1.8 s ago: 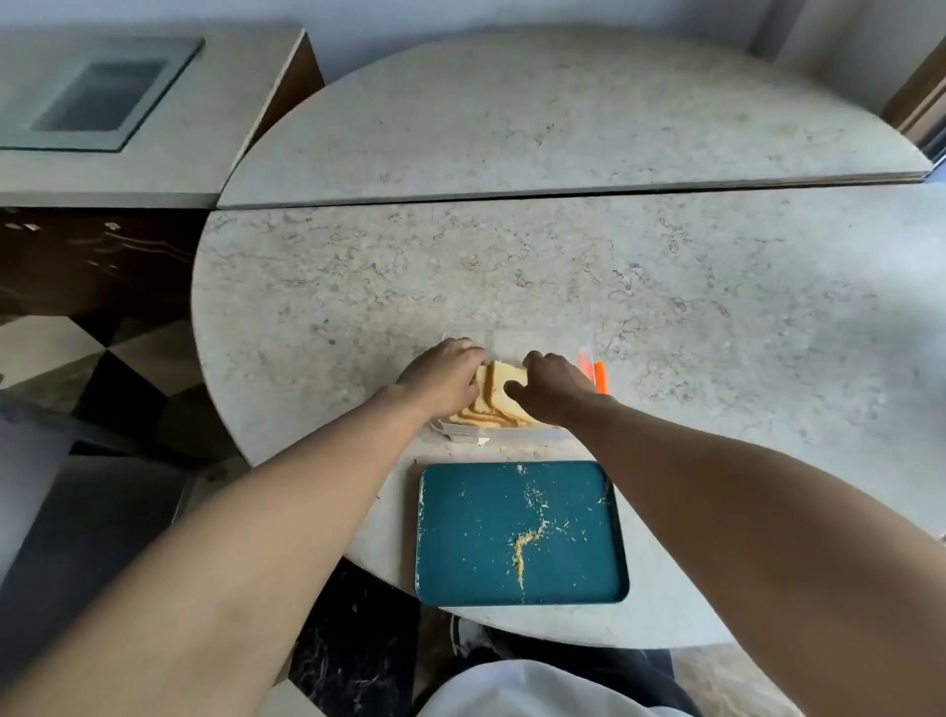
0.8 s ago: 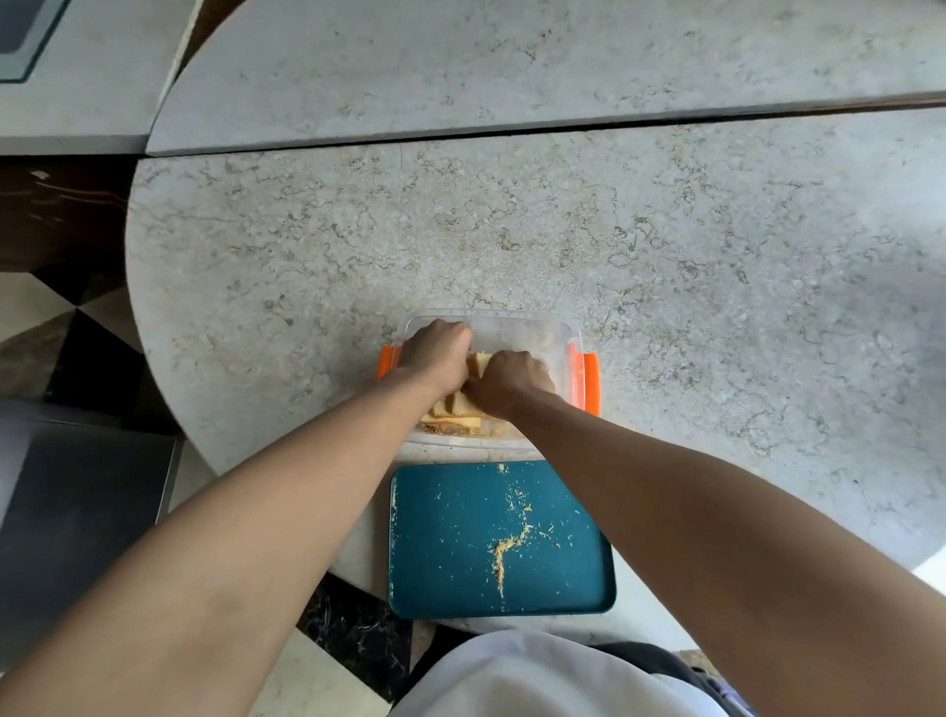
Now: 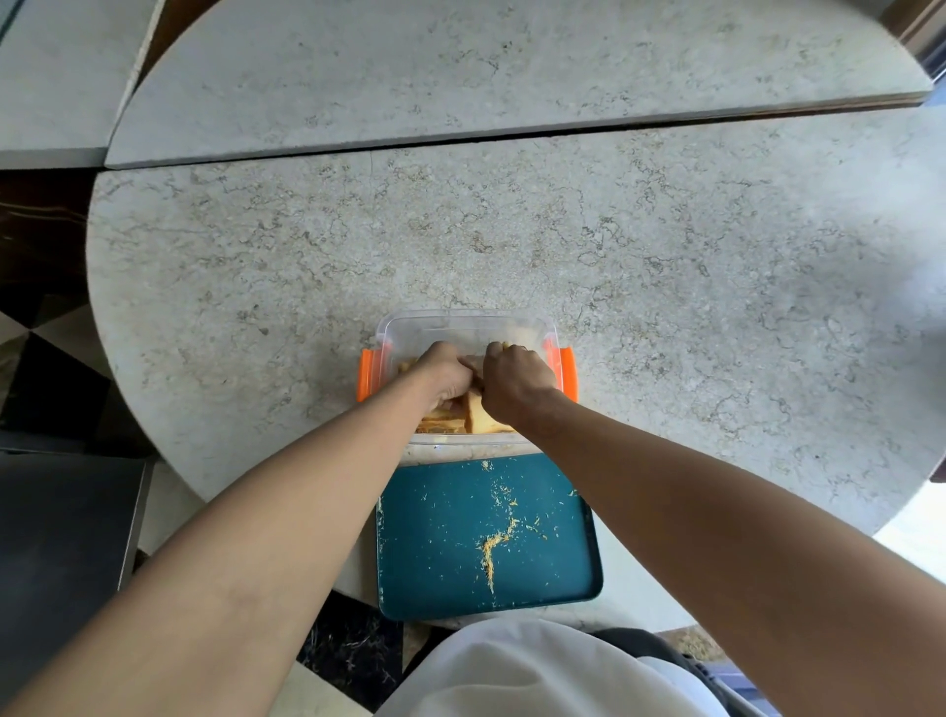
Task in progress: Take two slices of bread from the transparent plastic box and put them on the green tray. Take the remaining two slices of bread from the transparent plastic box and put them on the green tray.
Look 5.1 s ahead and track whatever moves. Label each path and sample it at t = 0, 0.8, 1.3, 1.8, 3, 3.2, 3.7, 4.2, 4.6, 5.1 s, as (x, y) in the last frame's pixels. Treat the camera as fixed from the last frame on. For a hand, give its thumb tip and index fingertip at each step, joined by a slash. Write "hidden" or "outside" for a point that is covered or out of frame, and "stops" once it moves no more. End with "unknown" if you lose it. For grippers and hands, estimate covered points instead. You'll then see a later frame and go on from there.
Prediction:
bread slice with one brown face: (492, 402) (507, 364) (522, 395) (529, 494) stops
pale bread slice: (442, 393) (456, 385) (422, 420) (424, 518) (431, 501) stops
left hand: (471, 390)/(481, 383) (458, 376)/(451, 370) (405, 420)/(404, 404) (408, 511)/(413, 498) (415, 501)/(404, 482) (408, 501)/(383, 473) (412, 468)/(423, 462) (414, 379)/(418, 359) (437, 373)/(438, 365) (447, 366)/(448, 372)
right hand: (488, 378)/(497, 352) (510, 369)/(498, 332) (533, 413)/(547, 363) (538, 504)/(539, 477) (546, 494)/(563, 455) (554, 497)/(564, 463) (495, 497)/(488, 465) (451, 382)/(449, 380) (428, 388)/(454, 372) (422, 401)/(454, 364)

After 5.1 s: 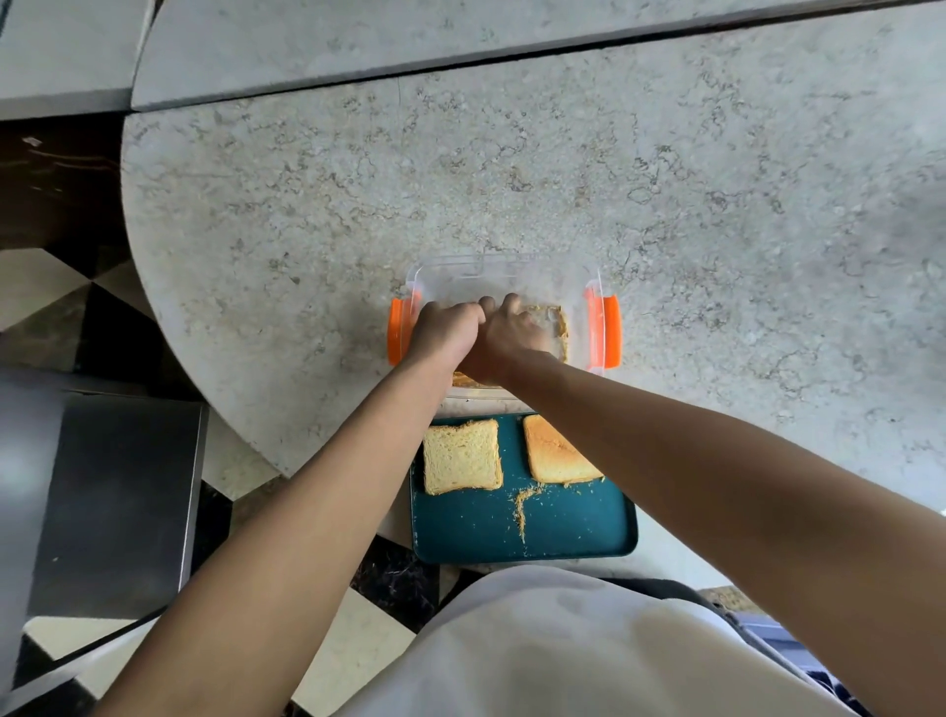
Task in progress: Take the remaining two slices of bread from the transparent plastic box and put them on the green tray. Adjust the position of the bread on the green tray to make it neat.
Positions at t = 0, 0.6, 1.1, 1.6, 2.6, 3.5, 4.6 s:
pale bread slice: (480, 355) (499, 347) (506, 347) (513, 348) (530, 331) (558, 468) (570, 508)
pale bread slice: (458, 364) (464, 360) (472, 362) (477, 350) (489, 338) (423, 459) (469, 518)
left hand: (480, 317)/(480, 323) (466, 327)/(469, 323) (473, 332)/(476, 325) (501, 340)/(492, 328) (490, 335)/(484, 322) (416, 460)/(411, 429) (455, 507)/(437, 484)
right hand: (454, 353)/(487, 315) (475, 375)/(511, 314) (478, 363)/(516, 312) (515, 316)/(529, 314) (535, 317)/(534, 312) (568, 451)/(570, 440) (599, 484)/(608, 457)

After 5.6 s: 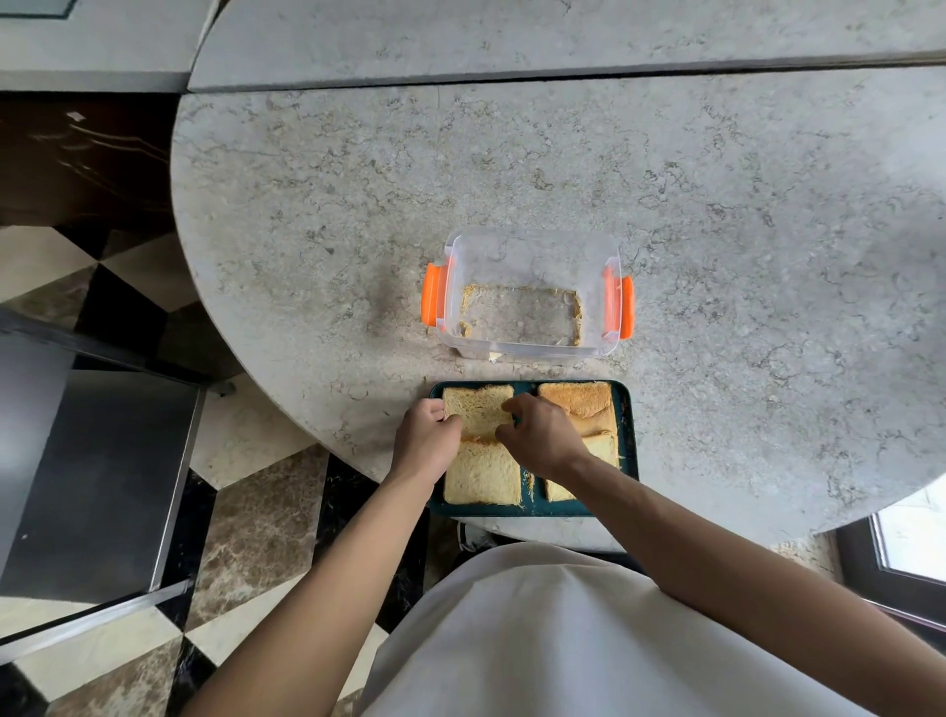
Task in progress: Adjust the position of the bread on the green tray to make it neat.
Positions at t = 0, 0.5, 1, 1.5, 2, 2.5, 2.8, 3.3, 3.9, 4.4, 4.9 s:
left hand: (455, 418)/(444, 402) (450, 412)/(443, 389) (427, 432)/(438, 400) (431, 473)/(437, 441) (435, 471)/(435, 442) (439, 469)/(437, 441) (437, 470)/(434, 440) (442, 436)/(454, 414) (451, 435)/(460, 414) (497, 435)/(510, 419) (528, 432)/(538, 417)
right hand: (501, 425)/(507, 402) (497, 420)/(501, 403) (500, 430)/(505, 412) (504, 459)/(514, 436) (505, 464)/(509, 446) (503, 469)/(512, 448) (501, 467)/(508, 446) (504, 427)/(513, 428) (491, 428)/(501, 415) (565, 438)/(572, 412) (611, 450)/(613, 443)

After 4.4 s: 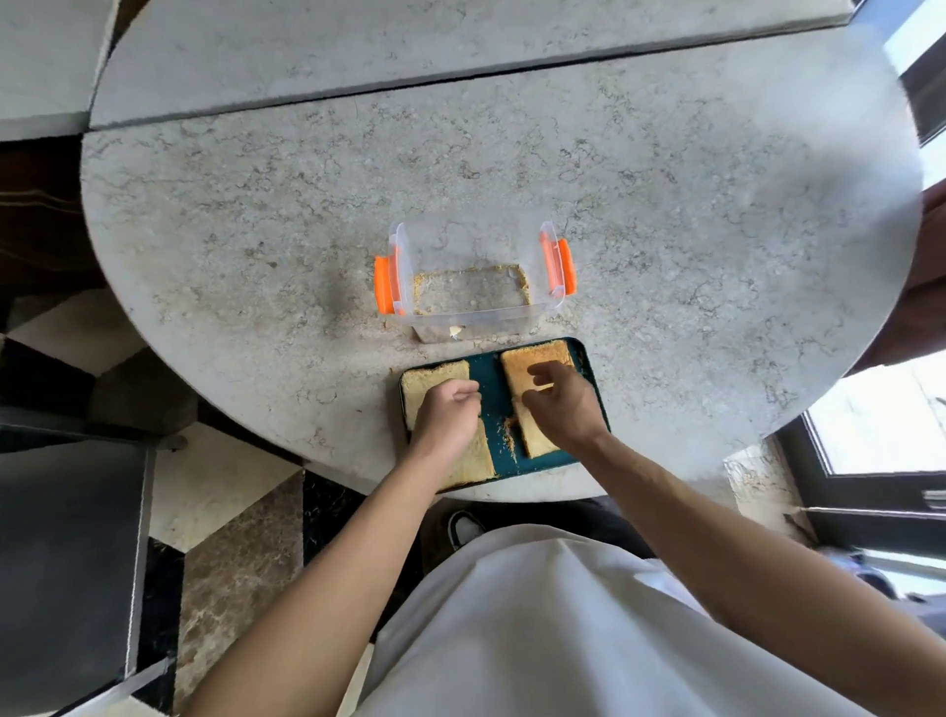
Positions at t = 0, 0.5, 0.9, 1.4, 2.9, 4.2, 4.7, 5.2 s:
pale bread slice: (550, 423) (550, 423) (550, 423) (550, 423) (566, 432) stops
left hand: (472, 404)/(481, 389) (500, 395)/(507, 383) (512, 389)/(508, 375) (523, 385)/(520, 374) (524, 418)/(523, 397) (472, 448)/(457, 402) (451, 443)/(430, 400) (490, 444)/(451, 390)
right hand: (535, 393)/(536, 370) (578, 398)/(579, 392) (583, 387)/(580, 370) (591, 367)/(592, 365) (589, 412)/(582, 395) (543, 430)/(536, 386) (522, 422)/(533, 369) (532, 428)/(540, 373)

